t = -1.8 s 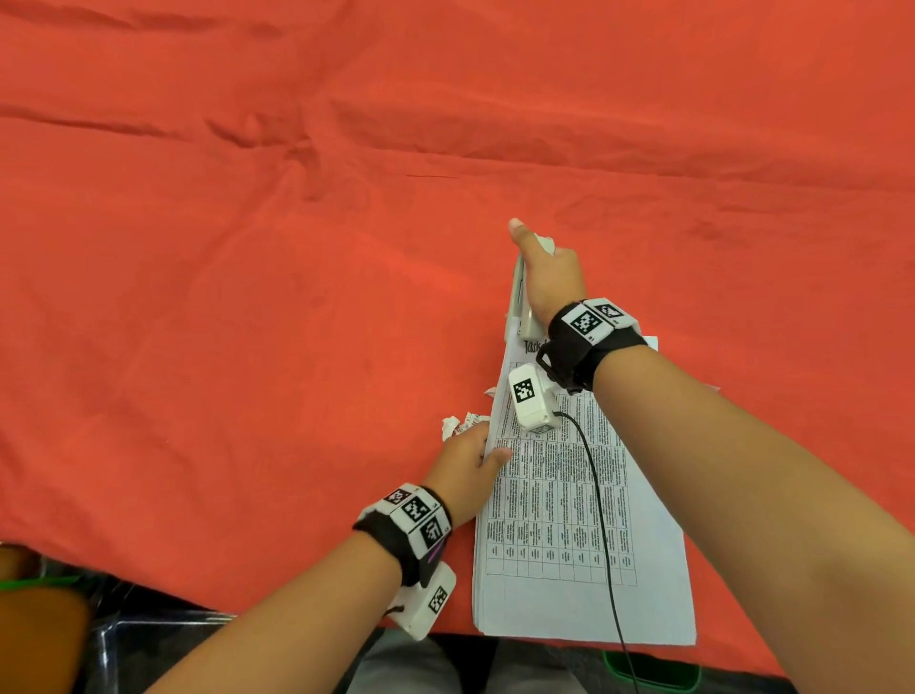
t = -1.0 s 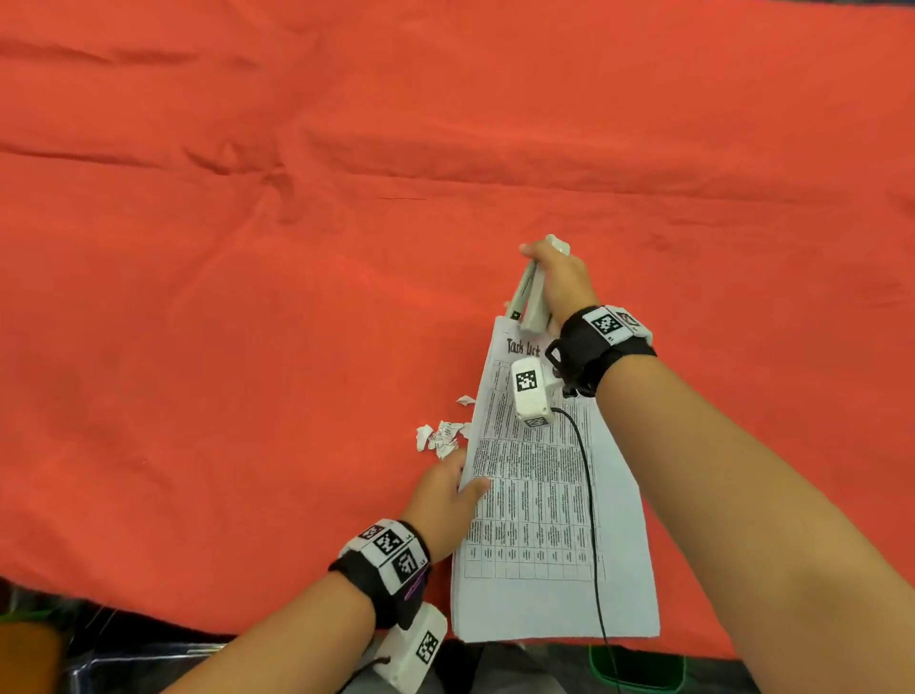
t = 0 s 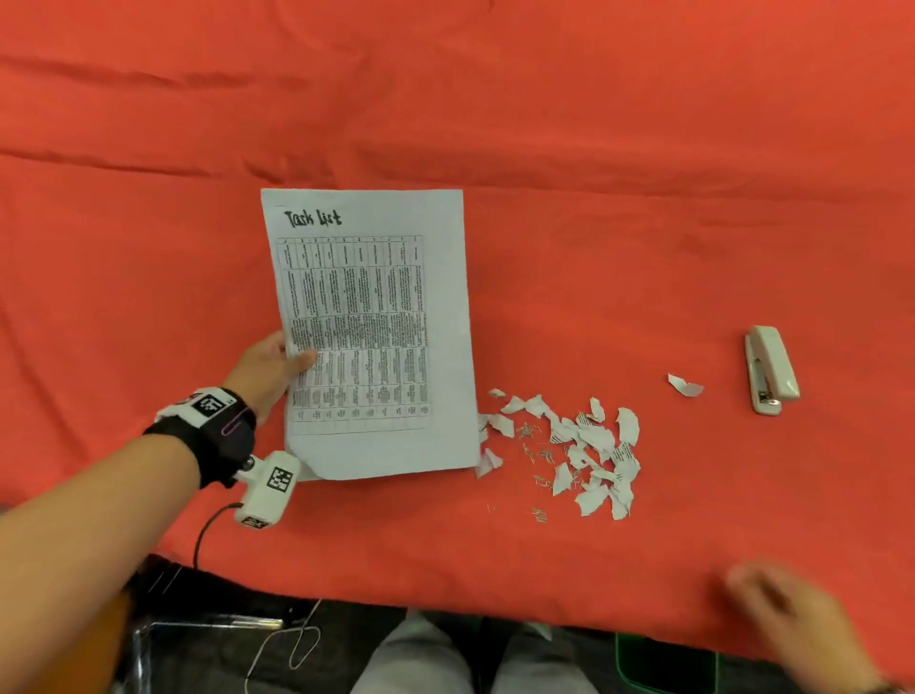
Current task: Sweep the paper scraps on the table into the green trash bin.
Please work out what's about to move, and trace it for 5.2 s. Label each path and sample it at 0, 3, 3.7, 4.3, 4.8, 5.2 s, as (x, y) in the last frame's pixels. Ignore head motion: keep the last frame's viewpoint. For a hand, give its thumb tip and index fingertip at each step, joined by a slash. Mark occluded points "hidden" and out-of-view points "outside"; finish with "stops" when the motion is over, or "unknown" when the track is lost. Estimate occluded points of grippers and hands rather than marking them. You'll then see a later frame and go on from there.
stack of printed papers: (375, 332) (358, 415) stops
green trash bin: (666, 665) hidden outside outside outside outside

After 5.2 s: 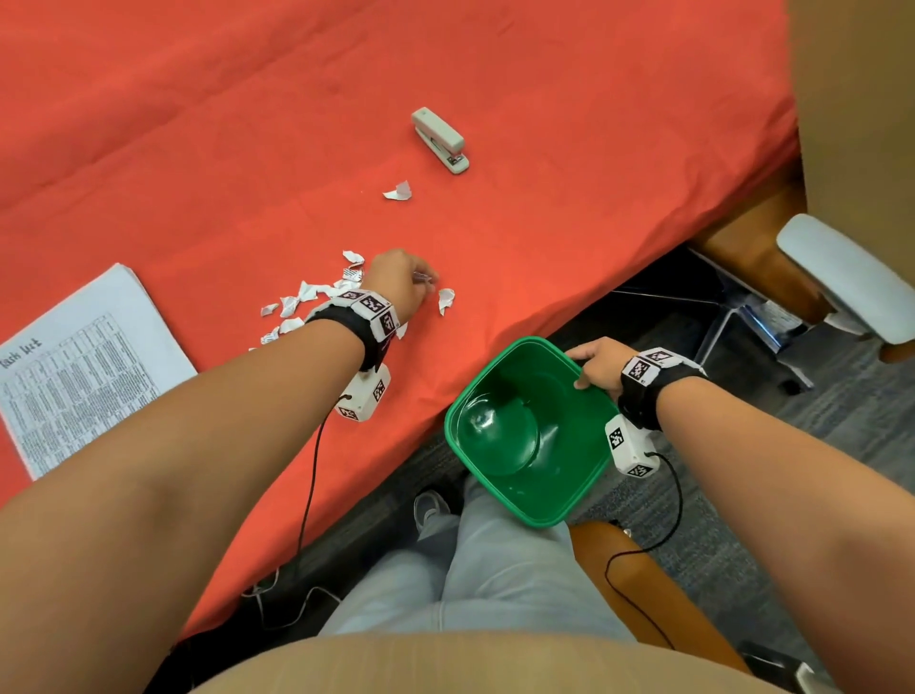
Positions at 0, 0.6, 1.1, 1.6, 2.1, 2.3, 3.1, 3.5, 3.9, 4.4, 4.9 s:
left hand: (425, 285)/(433, 280) (521, 391)/(527, 380) (453, 243)/(444, 214) (406, 215)/(409, 207) (447, 309)/(447, 308) (465, 332)/(468, 333) (389, 303)/(395, 260) (395, 279)/(399, 281) (525, 402)/(525, 399) (375, 326)/(340, 276) (382, 312)/(371, 287)

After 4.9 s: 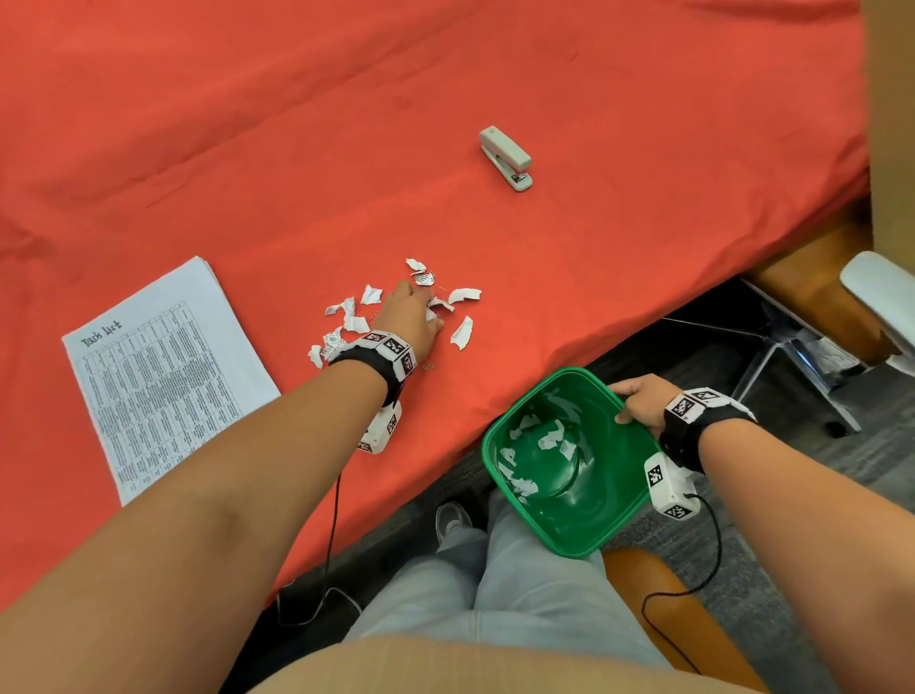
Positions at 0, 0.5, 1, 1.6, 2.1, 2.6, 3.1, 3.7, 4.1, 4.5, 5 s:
pile of white paper scraps: (396, 308) (399, 308) (382, 318) (382, 318) (387, 315) (382, 318) (381, 318) (376, 322) (385, 314) (366, 314) (360, 303)
left hand: (441, 320)/(431, 295) (432, 305)/(427, 301) (553, 396)/(547, 401) (535, 376)/(527, 376) (432, 339)/(423, 314) (426, 338)/(433, 336) (456, 339)/(463, 339) (531, 386)/(543, 374) (467, 321)/(473, 307) (461, 297)/(457, 303) (427, 282)/(427, 287)

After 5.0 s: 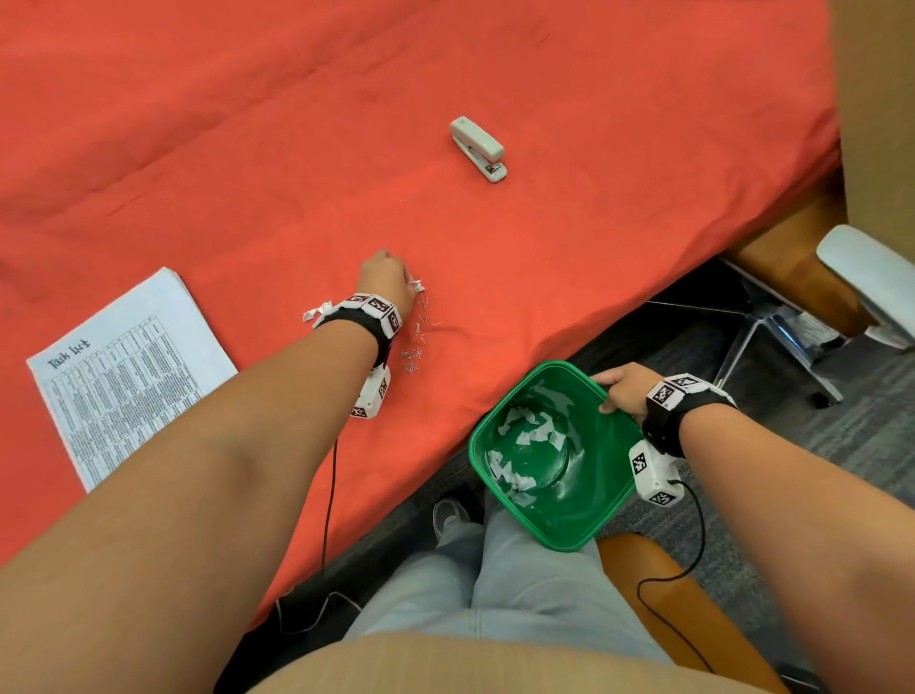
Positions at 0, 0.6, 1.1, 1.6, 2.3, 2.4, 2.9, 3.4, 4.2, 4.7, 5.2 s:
green trash bin: (556, 455) (556, 454) (563, 456) (556, 455) (551, 455) (550, 454) (556, 456) (551, 454) (545, 451) (544, 455) (537, 453)
pile of white paper scraps: (336, 306) (319, 342) (319, 342) (317, 327) (351, 334) (384, 338) (352, 326) (352, 326) (515, 457) (516, 462) (507, 458)
left hand: (405, 281)/(405, 285) (449, 301)/(458, 300) (518, 416)/(542, 396) (371, 353)/(336, 299) (367, 346)/(373, 345) (412, 346)/(418, 347) (538, 442)/(538, 404) (371, 322)/(327, 292) (416, 362)/(426, 357) (520, 394)/(528, 390) (412, 337)/(394, 305)
right hand: (605, 411)/(578, 389) (607, 410)/(579, 390) (609, 415)/(580, 392) (605, 415)/(578, 392) (600, 417)/(572, 394) (601, 416)/(575, 394) (603, 417)/(578, 392) (603, 415)/(575, 394) (597, 415)/(571, 392) (589, 416)/(565, 393) (587, 414)/(562, 391)

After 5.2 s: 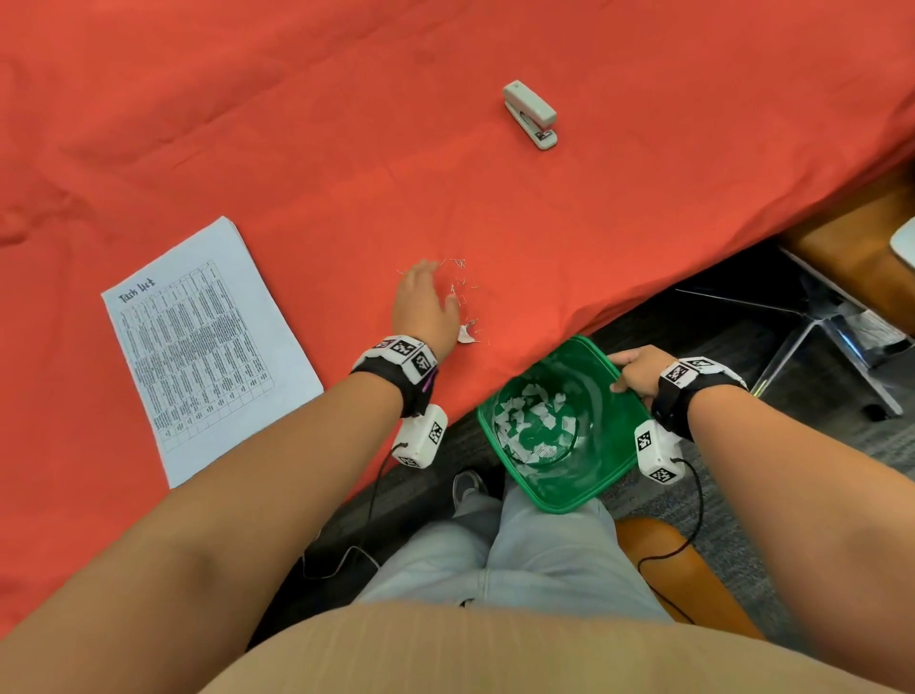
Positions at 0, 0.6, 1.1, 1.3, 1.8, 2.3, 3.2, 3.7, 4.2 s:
pile of white paper scraps: (533, 424) (534, 423) (540, 417) (544, 413) (545, 411) (545, 410) (558, 427) (544, 412) (556, 428)
loose metal staples: (459, 293) (459, 289) (496, 333) (496, 333) (496, 333) (496, 333) (496, 333) (510, 350) hidden
left hand: (449, 295)/(435, 264) (523, 342)/(499, 290) (484, 301)/(453, 264) (527, 349)/(502, 298) (492, 271)/(477, 238) (512, 308)/(491, 272) (576, 386)/(561, 333) (507, 315)/(474, 275) (575, 388)/(550, 334)

